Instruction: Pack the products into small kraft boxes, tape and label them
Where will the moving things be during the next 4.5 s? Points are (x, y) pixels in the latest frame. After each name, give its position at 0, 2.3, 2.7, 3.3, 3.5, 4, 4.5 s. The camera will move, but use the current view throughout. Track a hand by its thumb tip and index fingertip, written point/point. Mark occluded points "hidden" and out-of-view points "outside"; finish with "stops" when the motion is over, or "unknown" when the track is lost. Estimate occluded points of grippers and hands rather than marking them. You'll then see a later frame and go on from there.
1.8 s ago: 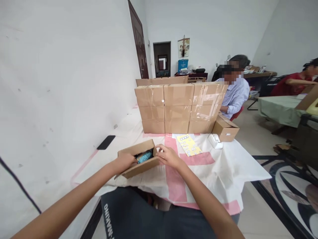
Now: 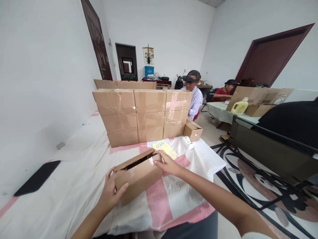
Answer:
small kraft box: (138, 175) hidden (132, 168) (133, 165) (133, 165) (133, 165) (140, 169)
clear tape strip: hidden hidden (189, 144) (166, 160) (173, 156) (161, 164) (142, 165)
right hand: (155, 162)/(153, 154) (193, 145)/(197, 146) (189, 141)/(196, 146) (182, 155)/(185, 160) (182, 158)/(185, 164) (186, 140)/(186, 151) (153, 156)/(149, 149)

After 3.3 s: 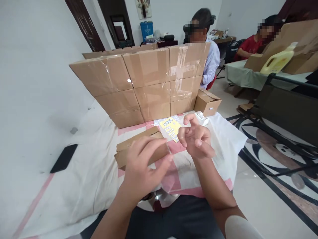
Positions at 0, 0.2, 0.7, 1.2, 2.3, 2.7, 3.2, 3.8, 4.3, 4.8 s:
small kraft box: (137, 146) (137, 146) (137, 146) (147, 149) (139, 150) (140, 149) (142, 148) (145, 147) (143, 146) (139, 145)
clear tape strip: (172, 144) (182, 138) (168, 145) (147, 147) (143, 138) (141, 138) (145, 139) (145, 141) (141, 140) (141, 140)
left hand: (168, 151)/(166, 142) (192, 144)/(189, 132) (166, 144)/(165, 147) (147, 144)/(142, 147) (143, 142)/(134, 139) (145, 134)/(139, 137) (143, 139)/(141, 135) (145, 142)/(144, 143) (152, 150)/(150, 141) (143, 153)/(147, 152)
right hand: (194, 140)/(198, 144) (195, 143)/(199, 148) (200, 116)/(198, 130) (159, 136)/(153, 129) (157, 137)/(152, 132) (157, 137)/(154, 129) (157, 137)/(153, 129) (157, 137)/(153, 130) (158, 136)/(154, 129) (174, 120)/(170, 116)

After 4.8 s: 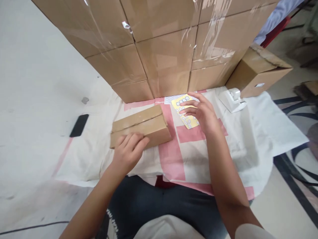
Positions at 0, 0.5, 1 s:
left hand: (143, 141)/(147, 143) (205, 134)/(203, 125) (202, 136)/(200, 130)
right hand: (192, 102)/(186, 95) (202, 115)/(196, 109) (196, 113)/(192, 113)

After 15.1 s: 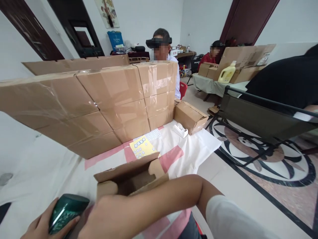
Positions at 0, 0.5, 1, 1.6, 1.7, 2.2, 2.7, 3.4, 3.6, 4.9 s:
small kraft box: (132, 181) (119, 198) (117, 228) (112, 216) (108, 224) (116, 213) (119, 207) (122, 204) (127, 213) outside
dark green bottle: hidden outside (94, 201) (128, 195) (124, 200) (122, 206) stops
right hand: outside (152, 195)/(143, 202) (144, 218)/(138, 222) (143, 228)/(136, 230) outside/(137, 227) (127, 185)/(135, 183) (134, 193)/(141, 177) (140, 200)/(150, 184) (147, 207)/(153, 188) (161, 233)/(165, 209)

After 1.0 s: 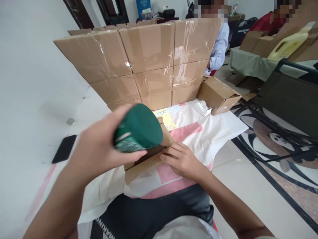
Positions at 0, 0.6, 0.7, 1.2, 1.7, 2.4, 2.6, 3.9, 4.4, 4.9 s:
small kraft box: (147, 156) (144, 148) (143, 149) (144, 151) (144, 150) (148, 148) (151, 153) (157, 177) (151, 178) (151, 178)
dark green bottle: (135, 131) (152, 144) (149, 146) (148, 148) stops
left hand: (141, 146)/(130, 117) (155, 145)/(157, 135) (150, 145)/(151, 135) (140, 154)/(135, 159) (140, 163)/(129, 163) (143, 159)/(131, 156) (149, 169)/(137, 165) (135, 186)/(136, 188) (112, 191)/(123, 187) (104, 205)/(117, 190)
right hand: (166, 156)/(161, 158) (165, 161)/(159, 161) (167, 165)/(161, 158) (153, 135)/(158, 137) (155, 146)/(161, 137) (161, 149)/(169, 142) (166, 154)/(172, 145) (175, 173)/(180, 161) (170, 175)/(176, 165) (170, 174)/(176, 163)

